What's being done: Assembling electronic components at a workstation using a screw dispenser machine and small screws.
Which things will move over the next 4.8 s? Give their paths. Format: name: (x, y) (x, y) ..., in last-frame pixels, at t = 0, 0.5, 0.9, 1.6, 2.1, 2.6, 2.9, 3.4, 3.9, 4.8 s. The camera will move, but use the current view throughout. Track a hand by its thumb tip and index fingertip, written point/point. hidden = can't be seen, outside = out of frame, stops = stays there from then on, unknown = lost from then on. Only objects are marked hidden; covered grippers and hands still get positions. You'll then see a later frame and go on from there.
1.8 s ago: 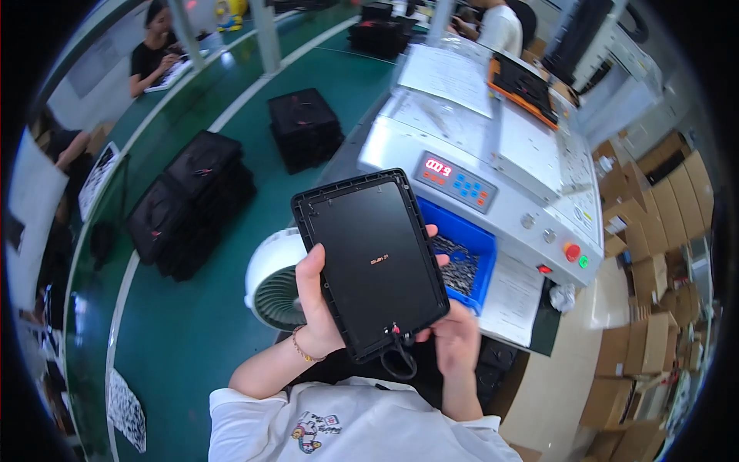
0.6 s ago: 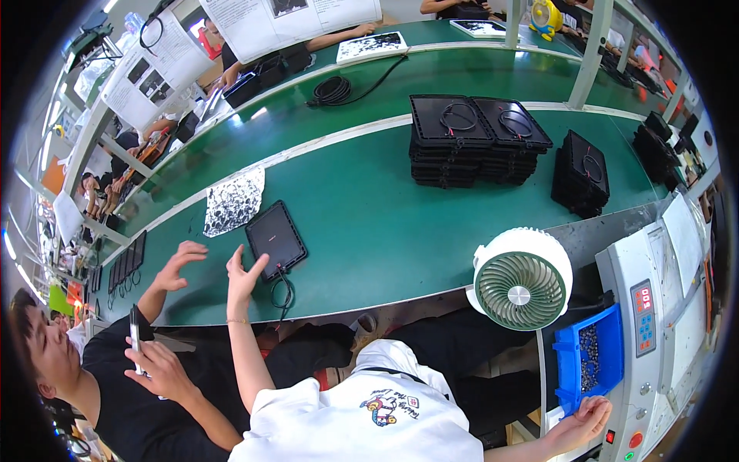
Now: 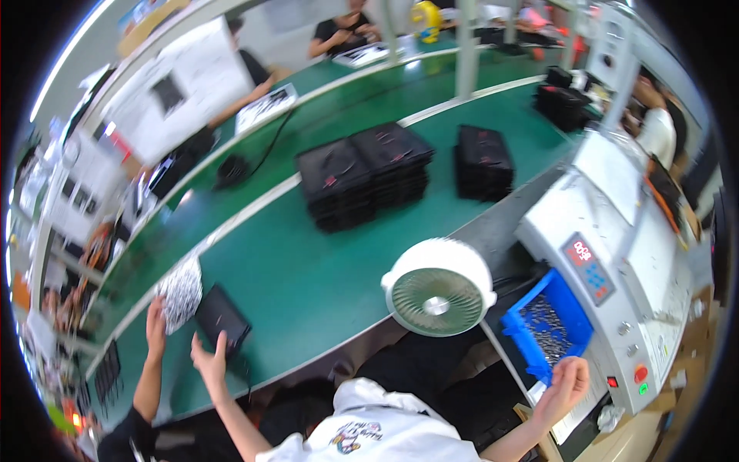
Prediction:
black panel with cable: (485, 148) (485, 148) (485, 153) (530, 177) (546, 286) (530, 290) (528, 288) (536, 290) (320, 161) (327, 163)
left hand: (220, 334)/(194, 330) (465, 181)/(461, 176) (462, 152)/(458, 149) (491, 170)/(499, 163) (531, 293)/(539, 262) (521, 304)/(526, 265) (520, 300)/(525, 265) (523, 301)/(523, 262) (307, 157)/(301, 147) (491, 177)/(465, 160)
right hand: (572, 361)/(566, 365) (535, 348)/(541, 333) (532, 344)/(536, 339) (541, 339)/(546, 335) (582, 367)/(592, 359) (517, 366)/(525, 356) (508, 366)/(516, 354) (507, 369)/(521, 360) (549, 371)/(564, 360) (537, 341)/(540, 332)

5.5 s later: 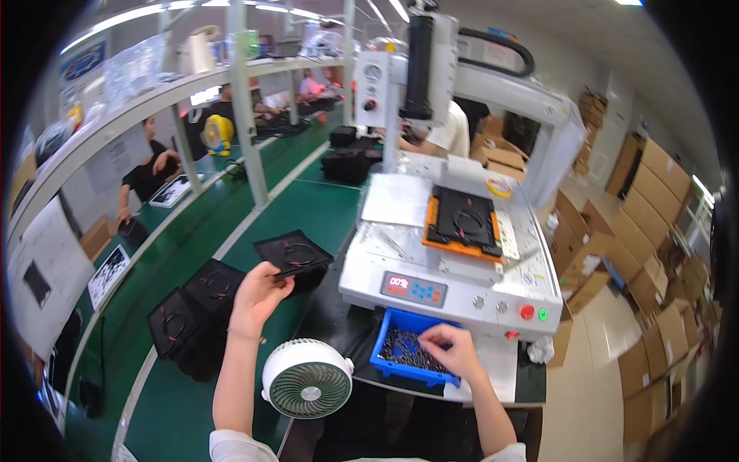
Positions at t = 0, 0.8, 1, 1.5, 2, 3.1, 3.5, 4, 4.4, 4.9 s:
black panel with cable: (293, 253) (386, 318) (383, 320) (384, 320) (384, 322) (527, 262) (565, 287) (508, 230) (461, 207) (463, 211)
black panel with cable: (464, 219) (464, 219) (464, 219) (464, 219) (464, 219) (465, 217) (464, 212) (413, 204) (346, 330) (363, 353)
left hand: (275, 267)/(281, 261) (389, 348)/(371, 310) (390, 352)/(371, 313) (393, 354)/(373, 313) (393, 357)/(374, 315) (460, 206)/(425, 204) (491, 229)/(441, 191) (432, 218)/(374, 184) (372, 370)/(305, 298) (387, 398)/(331, 318)
right hand: (424, 342)/(424, 337) (420, 374)/(417, 363) (411, 377)/(407, 366) (411, 380)/(409, 369) (409, 386)/(411, 371) (521, 304)/(548, 255) (555, 313)/(580, 279) (496, 251)/(525, 232) (434, 219)/(473, 216) (439, 216)/(474, 221)

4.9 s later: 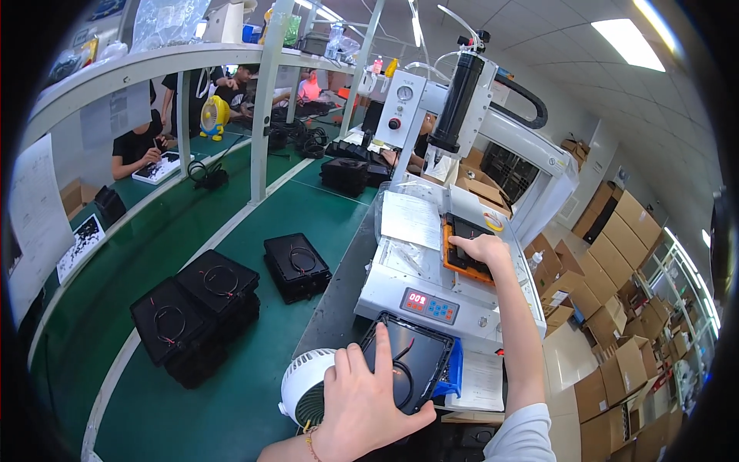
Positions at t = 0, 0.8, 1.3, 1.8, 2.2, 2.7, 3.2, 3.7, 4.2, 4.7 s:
black panel with cable: (406, 362) (421, 371) (472, 405) (467, 416) (449, 406) (433, 392) (445, 385) (455, 365) (425, 345) (417, 353)
left hand: (428, 402)/(380, 328) (419, 415)/(385, 335) (449, 433)/(425, 370) (445, 441)/(415, 387) (446, 441)/(422, 378) (371, 345)/(420, 358) (402, 357)/(452, 371) (408, 353)/(451, 349) (357, 343)/(402, 308) (365, 352)/(402, 316)
right hand: (449, 242)/(474, 250) (517, 255)/(514, 252) (513, 351)/(523, 335) (514, 356)/(530, 338) (465, 397)/(454, 380) (483, 368)/(470, 349) (461, 377)/(457, 366) (495, 409)/(505, 403) (432, 447)/(445, 420) (410, 427)/(406, 421)

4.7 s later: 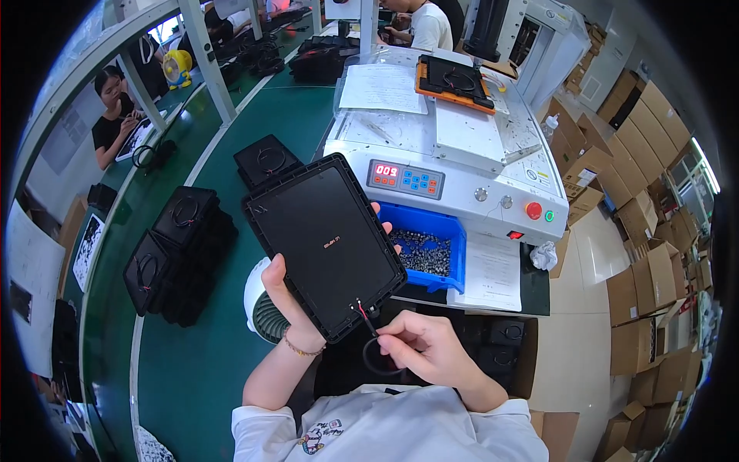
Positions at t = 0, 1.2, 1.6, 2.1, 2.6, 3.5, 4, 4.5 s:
black panel with cable: (326, 247) (340, 262) (348, 266) (284, 277) (191, 432) (193, 454) hidden hidden
left hand: (276, 252)/(351, 197) (312, 288)/(374, 222) (306, 273)/(380, 227) (232, 266)/(291, 236) (161, 448)/(167, 425) (200, 254)/(224, 243) (252, 180)/(245, 190) (243, 169)/(249, 170)
right hand: (385, 340)/(380, 332) (383, 323)/(382, 311) (387, 325)/(384, 312) (509, 277)/(475, 277) (418, 250)/(414, 240) (412, 250)/(414, 246) (415, 247)/(418, 244) (414, 245)/(417, 240)

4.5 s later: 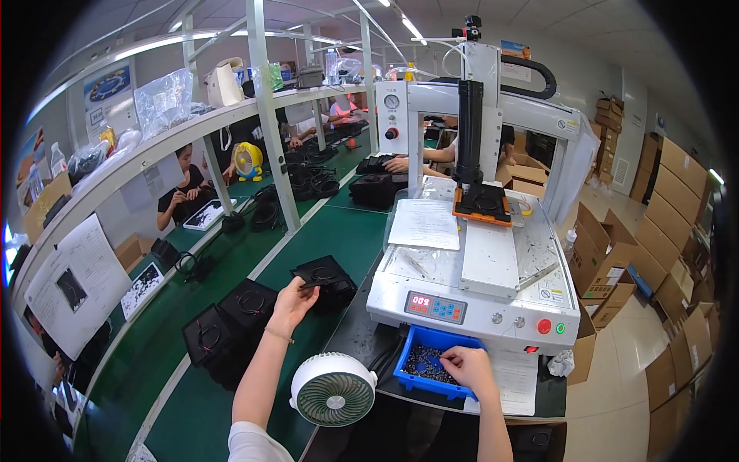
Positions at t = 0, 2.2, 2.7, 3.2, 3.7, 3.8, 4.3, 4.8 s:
black panel with cable: (320, 276) (376, 338) (378, 342) (371, 337) (358, 338) (357, 338) (385, 348) (443, 325)
left hand: (304, 280)/(309, 281) (390, 355)/(376, 327) (391, 356)/(381, 329) (390, 352)/(379, 327) (385, 348)/(375, 326) (384, 348)/(375, 326) (400, 361)/(394, 336) (461, 338)/(463, 315)
right hand: (442, 361)/(445, 356) (417, 396)/(412, 383) (416, 399)/(416, 386) (416, 394)/(414, 385) (414, 391)/(416, 379) (414, 393)/(414, 381) (416, 383)/(439, 297) (454, 373)/(476, 276)

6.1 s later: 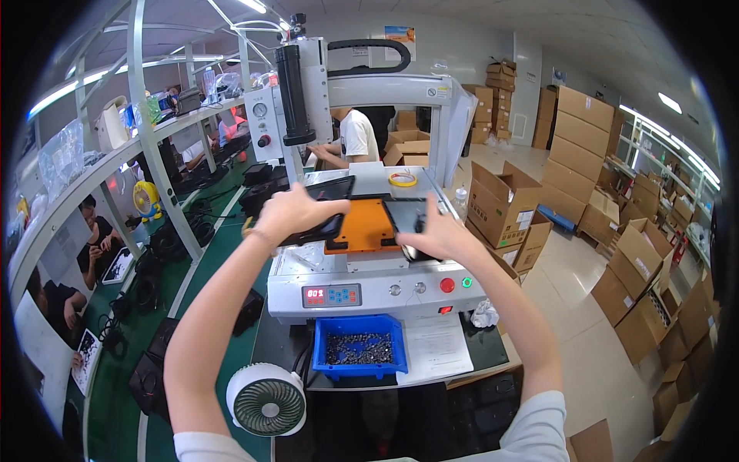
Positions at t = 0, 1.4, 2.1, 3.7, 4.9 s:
black panel with cable: (320, 208) (288, 330) (345, 355) (308, 366) (270, 358)
black panel with cable: (409, 224) (358, 210) stops
left hand: (346, 208)/(293, 195) (299, 368)/(252, 284) (350, 400)/(311, 310) (263, 371)/(332, 348) (276, 390)/(295, 325)
right hand: (401, 240)/(437, 195) (475, 294)/(478, 277) (426, 332)/(419, 305) (424, 448)/(420, 446) (348, 412)/(338, 403)

